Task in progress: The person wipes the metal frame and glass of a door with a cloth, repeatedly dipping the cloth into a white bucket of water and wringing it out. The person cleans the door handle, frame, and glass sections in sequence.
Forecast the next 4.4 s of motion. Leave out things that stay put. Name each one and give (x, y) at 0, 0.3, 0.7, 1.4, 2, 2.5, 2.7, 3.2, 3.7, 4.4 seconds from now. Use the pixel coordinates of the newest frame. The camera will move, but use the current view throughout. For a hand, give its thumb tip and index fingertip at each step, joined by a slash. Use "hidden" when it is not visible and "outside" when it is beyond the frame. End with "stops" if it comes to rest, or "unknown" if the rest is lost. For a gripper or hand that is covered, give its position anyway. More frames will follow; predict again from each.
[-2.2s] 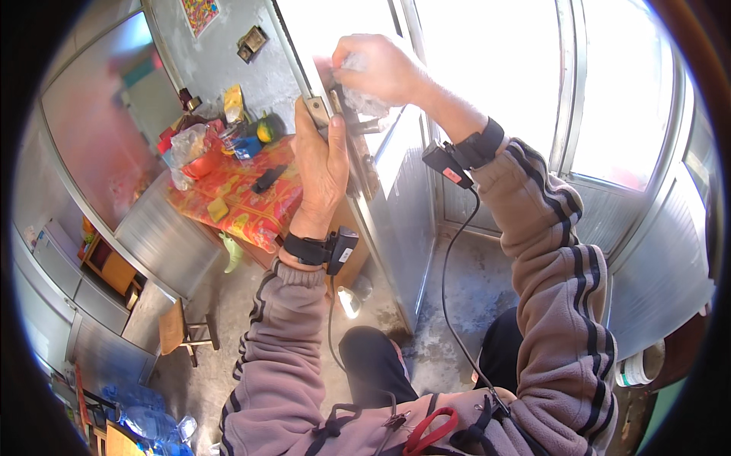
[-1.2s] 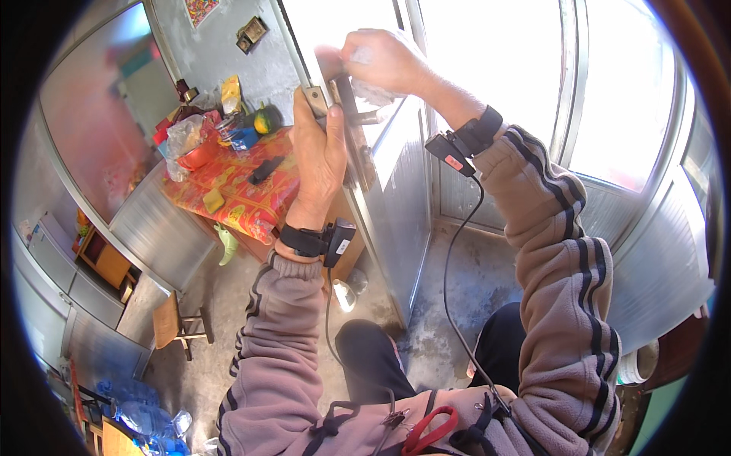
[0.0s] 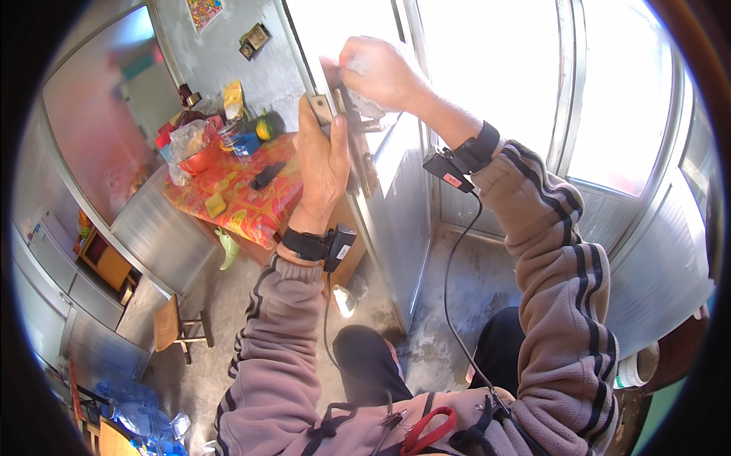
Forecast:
grey cleaning cloth: (364, 96) (339, 52) outside outside outside outside hidden (468, 20) outside outside
metal door with glass pane and lever handle: (371, 139) (369, 133) (360, 124) (451, 100) (457, 98) (440, 103) (437, 104) (436, 108) (443, 112) (441, 105)
left hand: (344, 112)/(317, 92) (353, 111)/(317, 90) (364, 112)/(322, 86) (509, 122)/(485, 71) (522, 120)/(496, 63) (510, 123)/(481, 67) (509, 121)/(487, 77) (505, 129)/(483, 94) (498, 117)/(497, 105) (494, 118)/(500, 114)
right hand: (340, 70)/(343, 62) (317, 49)/(319, 40) (281, 4)/outside outside unknown

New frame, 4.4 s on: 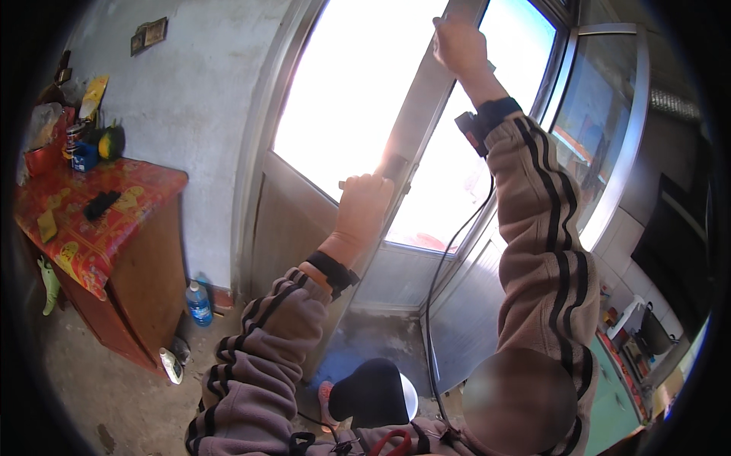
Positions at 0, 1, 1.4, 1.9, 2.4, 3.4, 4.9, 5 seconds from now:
grey cleaning cloth: (437, 46) (409, 109) (416, 82) (451, 62) (426, 135) (499, 25) outside outside
metal door with glass pane and lever handle: (331, 177) (333, 177) (330, 179) (329, 183) (323, 177) (332, 177) (323, 163) (321, 163)
left hand: (377, 196)/(384, 195) (380, 194)/(386, 192) (375, 195)/(380, 193) (376, 195)/(383, 194) (376, 196)/(379, 193) (388, 202)/(392, 196) (355, 190)/(361, 182) (347, 190)/(356, 179)
right hand: (452, 39)/(452, 31) (411, 96)/(405, 86) (420, 71)/(415, 61) (460, 67)/(461, 62) (425, 127)/(429, 120) (518, 36)/(521, 36) outside outside

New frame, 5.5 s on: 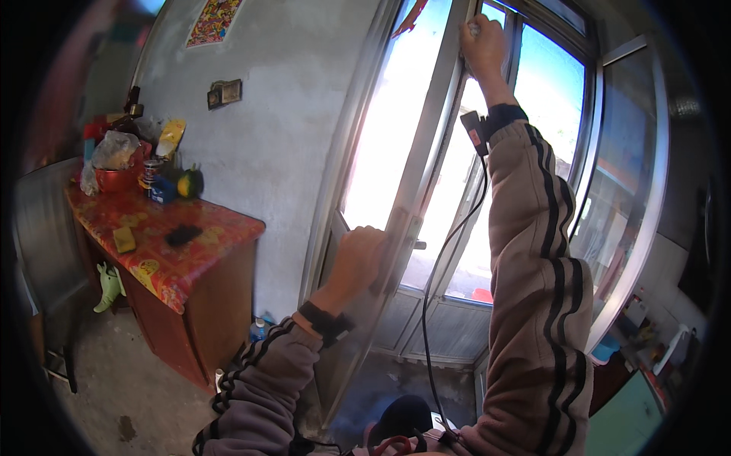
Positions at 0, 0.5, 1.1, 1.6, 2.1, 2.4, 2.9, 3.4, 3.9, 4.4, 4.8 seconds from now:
grey cleaning cloth: (473, 30) (475, 82) (437, 202) (443, 278) (426, 349) (405, 371) (400, 380) (396, 385) (451, 371) (477, 417) (451, 440)
metal door with glass pane and lever handle: (372, 222) (375, 221) (372, 225) (364, 236) (342, 322) stops
left hand: (384, 245)/(388, 238) (398, 252)/(400, 246) (394, 254)/(397, 245) (382, 255)/(385, 244) (370, 326)/(359, 300) (400, 384)/(392, 362) (396, 391)/(394, 375) (384, 383)/(386, 378) (419, 372)/(422, 367) (462, 383)/(462, 384) (457, 393)/(458, 388)
right hand: (466, 23)/(474, 24) (465, 71)/(473, 75) (438, 188)/(442, 187) (449, 251)/(447, 250) (435, 329)/(429, 331) (416, 352)/(405, 353) (407, 365)/(398, 364) (402, 369)/(393, 368) (463, 363)/(457, 357) (483, 405)/(480, 406) (450, 432)/(455, 434)

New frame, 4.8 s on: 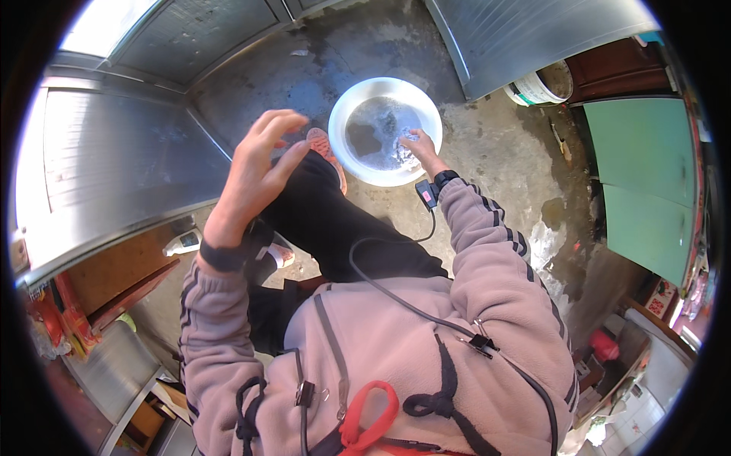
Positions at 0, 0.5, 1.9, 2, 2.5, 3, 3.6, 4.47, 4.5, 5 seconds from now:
grey cleaning cloth: (408, 148) (387, 130) (379, 134) (383, 132) (366, 130) (365, 129) (372, 128) (368, 129) stops
left hand: (306, 145)/(306, 122) (292, 138)/(286, 117) (282, 137)/(277, 122) (281, 138)/(277, 123) (280, 139)/(274, 125) stops
right hand: (398, 137)/(410, 130) (375, 147)/(381, 145) (369, 155)/(377, 130) (366, 160)/(370, 138) (365, 126)/(369, 120) (355, 138)/(351, 129) (369, 156)/(370, 138) (365, 155)/(368, 140) (365, 153)/(367, 137) (370, 132)/(368, 121)

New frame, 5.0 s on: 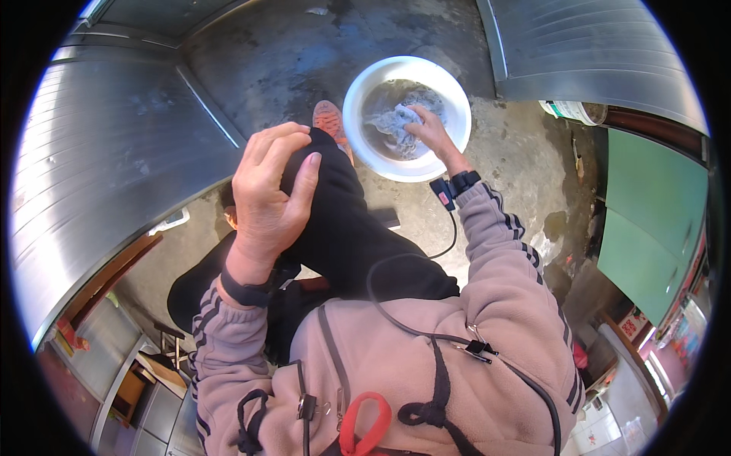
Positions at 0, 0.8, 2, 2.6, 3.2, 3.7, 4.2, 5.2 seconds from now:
grey cleaning cloth: (395, 125) (434, 146) (455, 110) (463, 127) (454, 117) (461, 119) (472, 168) (482, 158)
left hand: (311, 156)/(306, 141) (352, 206)/(346, 171) (461, 79)/(478, 90) (485, 138)/(484, 118) (474, 157)/(470, 114) (485, 159)/(478, 137) (495, 172)/(498, 151) (496, 183)/(491, 160)
right hand: (403, 127)/(401, 112) (449, 140)/(439, 130) (459, 123)/(466, 82) (502, 93)/(478, 61) (445, 101)/(439, 77) (454, 94)/(450, 80) (474, 114)/(455, 78) (532, 115)/(495, 83)

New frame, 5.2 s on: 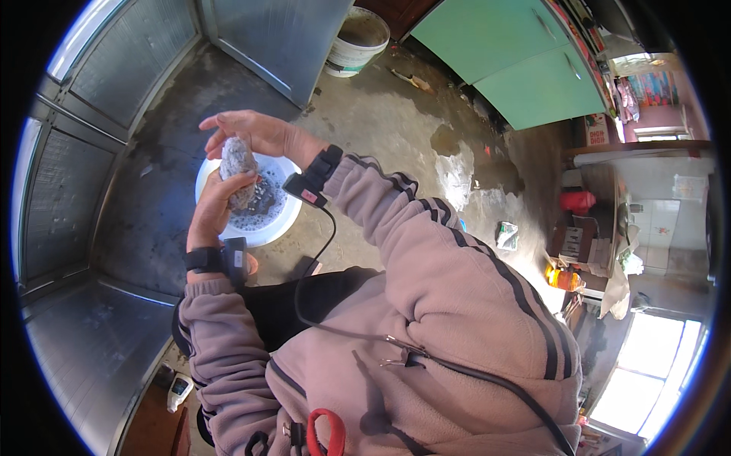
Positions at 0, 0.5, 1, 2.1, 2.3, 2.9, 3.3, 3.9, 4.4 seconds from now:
grey cleaning cloth: (238, 171) (246, 169) (240, 163) (242, 160) (242, 171) (237, 165) (232, 162) (226, 172) (210, 183)
left hand: (253, 174)/(253, 163) (256, 165)/(260, 155) (253, 167)/(240, 164) (260, 168)/(245, 161) (260, 174)/(231, 170) (261, 163)/(240, 164) (253, 164)/(256, 152) (247, 170)/(221, 170) (227, 178)/(204, 181)
right hand: (210, 128)/(200, 132) (205, 127)/(200, 127) (210, 126)/(212, 124) (208, 134)/(199, 136) (212, 145)/(206, 145) (208, 134)/(206, 137) (201, 148)/(172, 154) (188, 140)/(181, 145) (179, 151)/(179, 153)

